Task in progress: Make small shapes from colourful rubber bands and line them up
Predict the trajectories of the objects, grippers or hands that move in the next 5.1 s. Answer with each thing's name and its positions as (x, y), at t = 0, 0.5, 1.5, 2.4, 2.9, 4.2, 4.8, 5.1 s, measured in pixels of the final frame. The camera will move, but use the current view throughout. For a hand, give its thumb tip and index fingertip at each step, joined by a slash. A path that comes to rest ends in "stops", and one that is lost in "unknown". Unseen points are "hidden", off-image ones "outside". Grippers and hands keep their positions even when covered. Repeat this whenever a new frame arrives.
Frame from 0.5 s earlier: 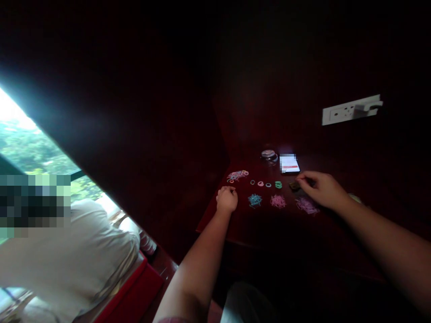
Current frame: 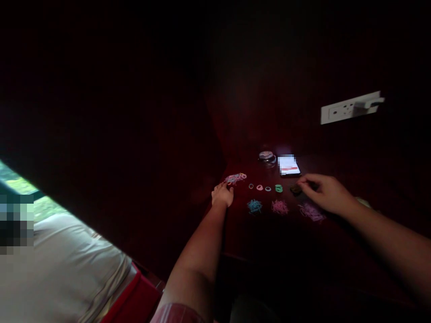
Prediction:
green rubber band: hidden hidden (233, 184) (233, 183) (234, 183) (277, 182) (279, 188) (280, 192)
left hand: (233, 187)/(229, 182) (227, 188)/(226, 181) (228, 184)/(228, 182) (232, 184)/(229, 183) (233, 184)/(231, 183) (272, 183)/(275, 181) (278, 194)/(275, 191) (278, 195)/(274, 191)

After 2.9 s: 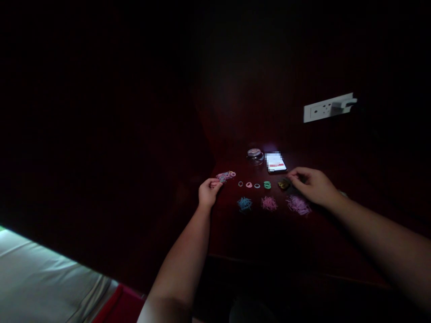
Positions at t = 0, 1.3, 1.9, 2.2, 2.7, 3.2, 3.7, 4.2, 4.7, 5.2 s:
green rubber band: (223, 182) (265, 180) (267, 185) (268, 189) stops
left hand: (222, 183)/(220, 182) (260, 181)/(263, 179) (266, 191)/(263, 188) (266, 192)/(263, 189) (229, 180)/(229, 183) (222, 192)/(223, 189) (225, 181)/(221, 182) (221, 177)/(221, 181) (224, 177)/(225, 179) (223, 179)/(222, 177)

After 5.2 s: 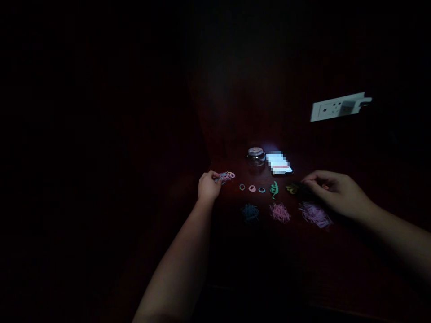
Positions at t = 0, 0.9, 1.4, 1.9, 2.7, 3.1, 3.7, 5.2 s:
blue rubber band: hidden hidden hidden (236, 173) (270, 188) (270, 189) (267, 190) (268, 192)
left hand: (220, 181)/(219, 178) (220, 178)/(220, 180) (219, 177)/(223, 177) (234, 175)/(236, 173) (268, 188)/(264, 187) (267, 190)/(265, 189) (259, 190)/(260, 188) (261, 194)/(263, 192)
right hand: (304, 182)/(303, 186) (304, 181)/(303, 185) (303, 182)/(302, 186) (303, 182)/(302, 186) (275, 188)/(270, 189) (275, 189)/(273, 194) (275, 191)/(274, 195) (274, 194)/(274, 199)

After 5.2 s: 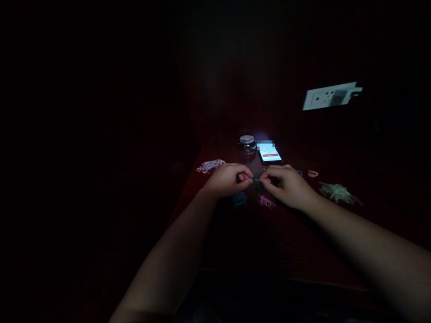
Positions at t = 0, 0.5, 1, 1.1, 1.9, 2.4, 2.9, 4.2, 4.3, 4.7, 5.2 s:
blue rubber band: (256, 179) (256, 181) (251, 182) (250, 182) (241, 192) hidden hidden hidden hidden hidden hidden
left hand: (250, 182)/(252, 179) (252, 183)/(252, 181) (245, 183)/(249, 183) (244, 183)/(249, 183) (235, 193)/(240, 194) (217, 167)/(222, 170) (221, 177)/(226, 170) (220, 172)/(224, 167) (220, 171)/(223, 167) (218, 172)/(219, 172) (215, 170)/(216, 170)

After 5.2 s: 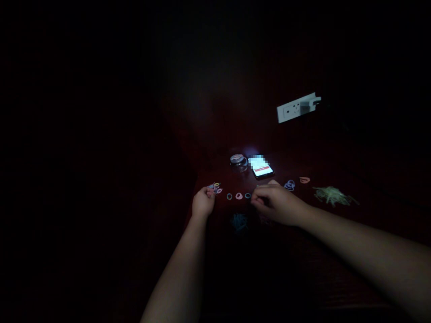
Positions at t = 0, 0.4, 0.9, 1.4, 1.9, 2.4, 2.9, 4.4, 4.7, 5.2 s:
blue rubber band: hidden hidden hidden hidden (222, 186) (248, 193) (251, 194) (250, 206) (245, 214) (240, 217)
left hand: (213, 194)/(214, 193) (213, 195)/(214, 196) (211, 194)/(212, 194) (213, 194)/(213, 196) (219, 188)/(221, 189) (244, 193)/(246, 193) (248, 195)/(249, 193) (246, 208)/(247, 208) (239, 217)/(241, 216) (235, 220)/(238, 217)
right hand: (254, 202)/(258, 207) (254, 202)/(257, 207) (254, 202)/(257, 207) (254, 203)/(257, 207) (254, 201)/(254, 205) (253, 198)/(250, 194) (254, 194)/(254, 196) (254, 203)/(255, 206) (254, 207)/(256, 211) (254, 206)/(257, 209)

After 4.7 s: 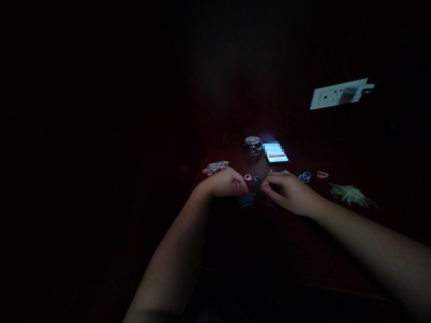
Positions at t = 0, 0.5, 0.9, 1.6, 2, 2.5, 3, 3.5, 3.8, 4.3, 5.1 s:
blue rubber band: (251, 194) (246, 195) (255, 195) (260, 199) (260, 183) (260, 184) (259, 185) (260, 187) (259, 187) hidden hidden
left hand: (245, 194)/(247, 195) (240, 197)/(243, 195) (252, 195)/(246, 195) (261, 206)/(252, 201) (257, 187)/(258, 186) (257, 186)/(256, 185) (254, 186)/(254, 185) (254, 186)/(254, 184) (255, 186)/(254, 184) (212, 165)/(215, 164) (213, 170)/(213, 167)
right hand: (263, 188)/(264, 192) (264, 187)/(266, 191) (265, 187)/(258, 185) (262, 193)/(260, 197) (264, 183)/(263, 187) (264, 186)/(265, 184) (266, 186)/(266, 187) (266, 191)/(267, 188) (266, 186)/(266, 189) (262, 192)/(262, 195) (260, 192)/(259, 194)

